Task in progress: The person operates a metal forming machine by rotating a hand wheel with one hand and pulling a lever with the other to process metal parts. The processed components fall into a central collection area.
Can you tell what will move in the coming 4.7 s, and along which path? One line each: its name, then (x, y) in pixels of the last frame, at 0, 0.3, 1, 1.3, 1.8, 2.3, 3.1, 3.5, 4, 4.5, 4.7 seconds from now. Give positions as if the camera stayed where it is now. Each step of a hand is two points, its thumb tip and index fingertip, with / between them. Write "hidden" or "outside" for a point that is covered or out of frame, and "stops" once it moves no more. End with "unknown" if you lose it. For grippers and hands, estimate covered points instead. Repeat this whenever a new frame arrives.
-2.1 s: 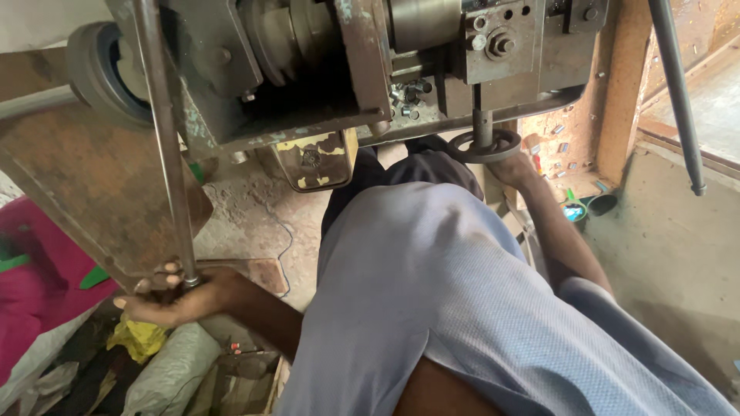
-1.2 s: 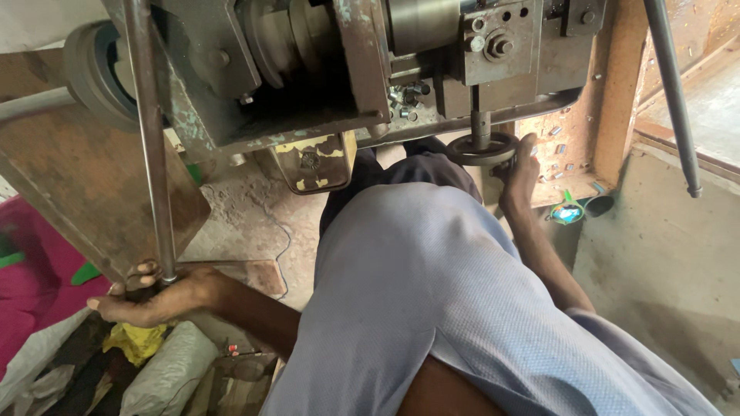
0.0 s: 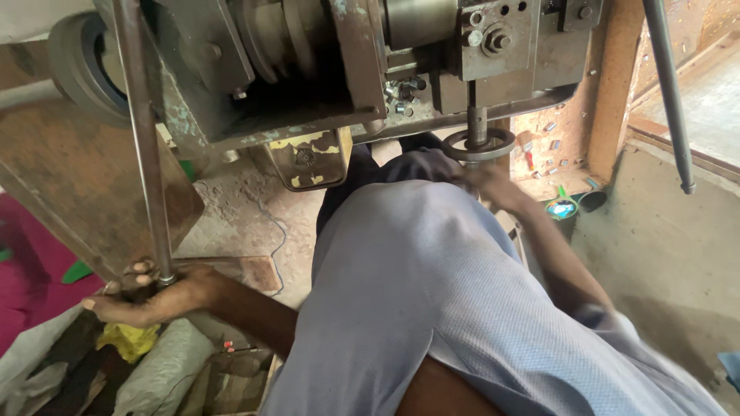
left hand: (89, 307)/(110, 288) (141, 271)/(103, 304) (81, 314)/(113, 294) (81, 311)/(116, 292) (86, 311)/(117, 291) (91, 309)/(114, 291) (81, 310)/(105, 288) (81, 312)/(109, 291) (81, 311)/(114, 292) (83, 313)/(110, 289) (92, 310)/(112, 291)
right hand: (466, 168)/(461, 166) (464, 142)/(457, 139) (490, 145)/(475, 149) (540, 127)/(497, 144) (491, 148)/(485, 145) (465, 164)/(459, 168) (446, 163)/(451, 158) (536, 132)/(492, 142) (538, 128)/(495, 138) (486, 141)/(482, 144) (468, 165)/(462, 164)

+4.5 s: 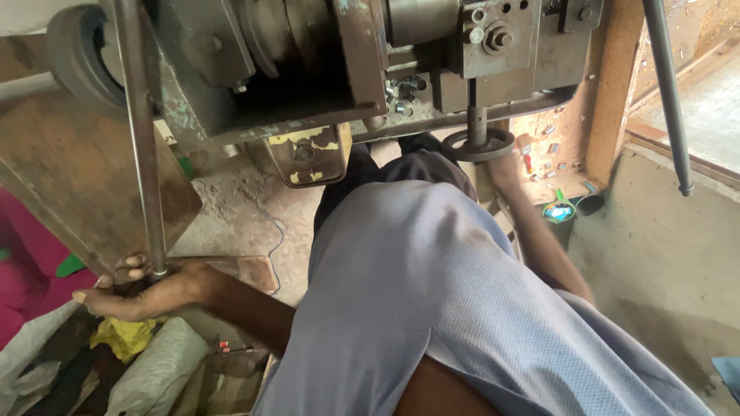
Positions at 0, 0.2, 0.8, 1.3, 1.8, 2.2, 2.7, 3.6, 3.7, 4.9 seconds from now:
left hand: (80, 304)/(108, 281) (89, 302)/(109, 283) (76, 305)/(110, 287) (78, 301)/(112, 284) (82, 307)/(118, 287) (96, 310)/(98, 283) (107, 313)/(111, 282) (78, 304)/(111, 285) (80, 305)/(113, 285) (89, 305)/(109, 284)
right hand: (486, 144)/(482, 147) (468, 167)/(462, 167) (482, 168)/(474, 170) (527, 143)/(492, 144) (542, 131)/(508, 154) (461, 156)/(460, 155) (441, 163)/(448, 166) (464, 163)/(467, 152) (522, 142)/(492, 143) (487, 175)/(477, 189)

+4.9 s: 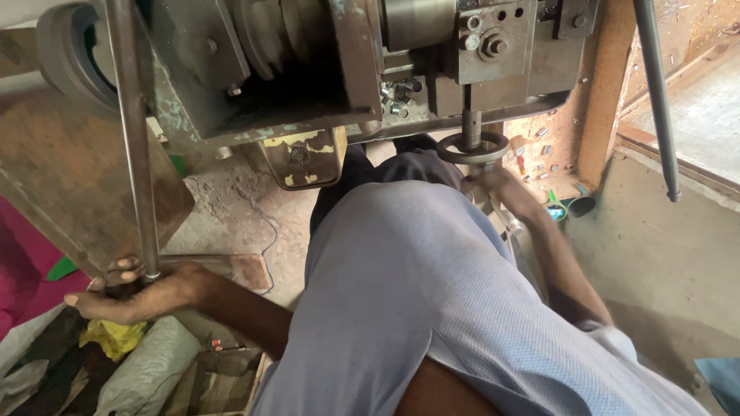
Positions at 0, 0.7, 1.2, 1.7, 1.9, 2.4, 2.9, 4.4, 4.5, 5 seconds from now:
left hand: (77, 306)/(98, 285) (64, 305)/(102, 288) (67, 305)/(106, 287) (68, 308)/(102, 288) (71, 305)/(104, 286) (73, 302)/(96, 279) (74, 309)/(114, 293) (69, 303)/(101, 284) (69, 304)/(101, 285) (136, 267)/(96, 300)
right hand: (480, 176)/(471, 189) (488, 165)/(476, 162) (527, 138)/(485, 152) (530, 133)/(486, 146) (462, 154)/(455, 160) (441, 173)/(442, 179) (456, 168)/(451, 168) (452, 153)/(447, 149) (491, 155)/(485, 151) (457, 150)/(457, 147)

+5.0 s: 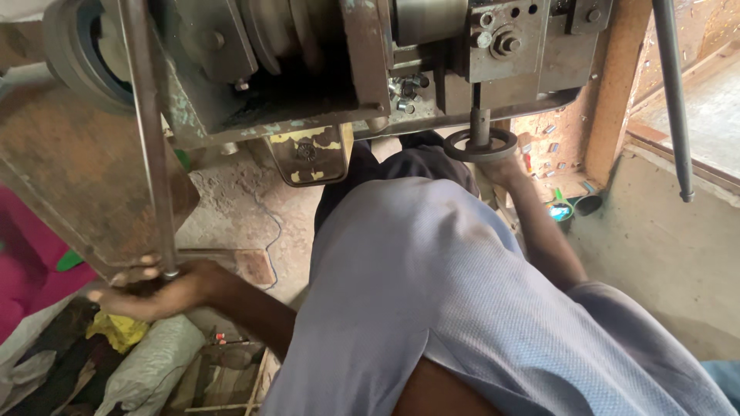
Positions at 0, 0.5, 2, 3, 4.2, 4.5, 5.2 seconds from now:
left hand: (142, 266)/(103, 299) (75, 306)/(116, 289) (110, 299)/(89, 280) (81, 303)/(119, 288) (77, 298)/(120, 288) (102, 301)/(114, 276) (74, 295)/(113, 283)
right hand: (464, 149)/(464, 145) (444, 164)/(447, 150) (454, 175)/(454, 170) (489, 147)/(477, 150) (503, 160)/(495, 164) (450, 157)/(452, 151) (454, 154)/(456, 146)

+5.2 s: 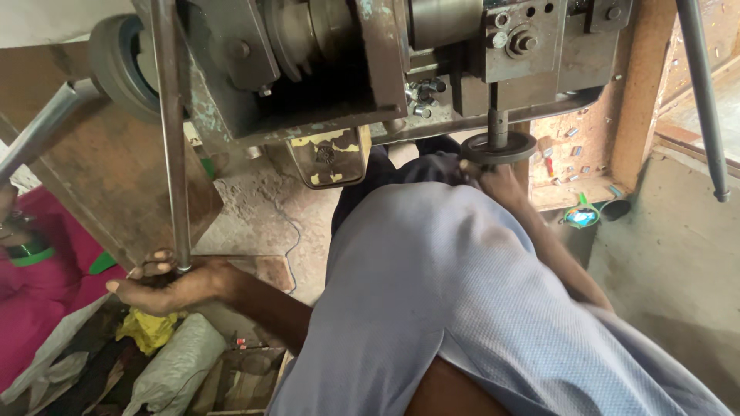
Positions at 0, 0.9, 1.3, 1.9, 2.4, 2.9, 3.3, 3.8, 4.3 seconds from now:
right hand: (471, 158)/(474, 151) (538, 141)/(510, 167) (521, 160)/(515, 161) (466, 172)/(466, 169) (496, 160)/(487, 167) (565, 132)/(533, 158) (532, 147)/(505, 153) (485, 172)/(482, 172) (471, 176)/(472, 171)

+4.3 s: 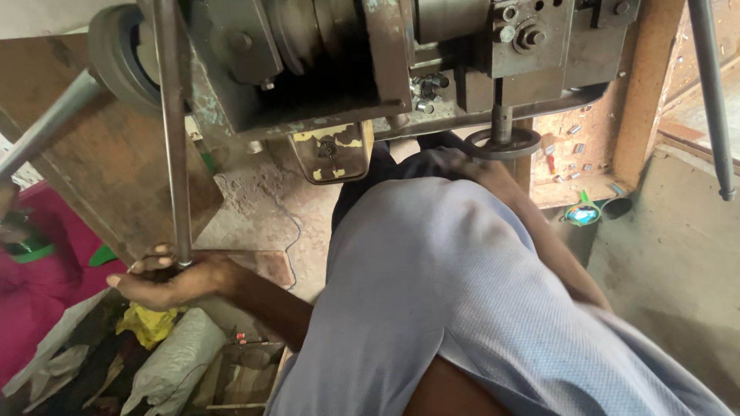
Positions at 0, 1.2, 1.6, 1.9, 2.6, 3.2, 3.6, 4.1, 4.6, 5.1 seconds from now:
left hand: (113, 288)/(149, 275) (110, 296)/(149, 281) (120, 297)/(146, 273) (138, 297)/(141, 277) (114, 295)/(152, 282) (115, 293)/(149, 274) (117, 294)/(151, 279) (122, 288)/(151, 275) (116, 290)/(147, 274) (115, 292)/(149, 280)
right hand: (471, 171)/(472, 166) (562, 131)/(518, 148) (500, 149)/(490, 149) (469, 158)/(471, 158) (480, 152)/(485, 145) (571, 129)/(524, 140) (513, 146)/(493, 161) (487, 176)/(474, 174) (476, 172)/(473, 159) (532, 144)/(509, 147)

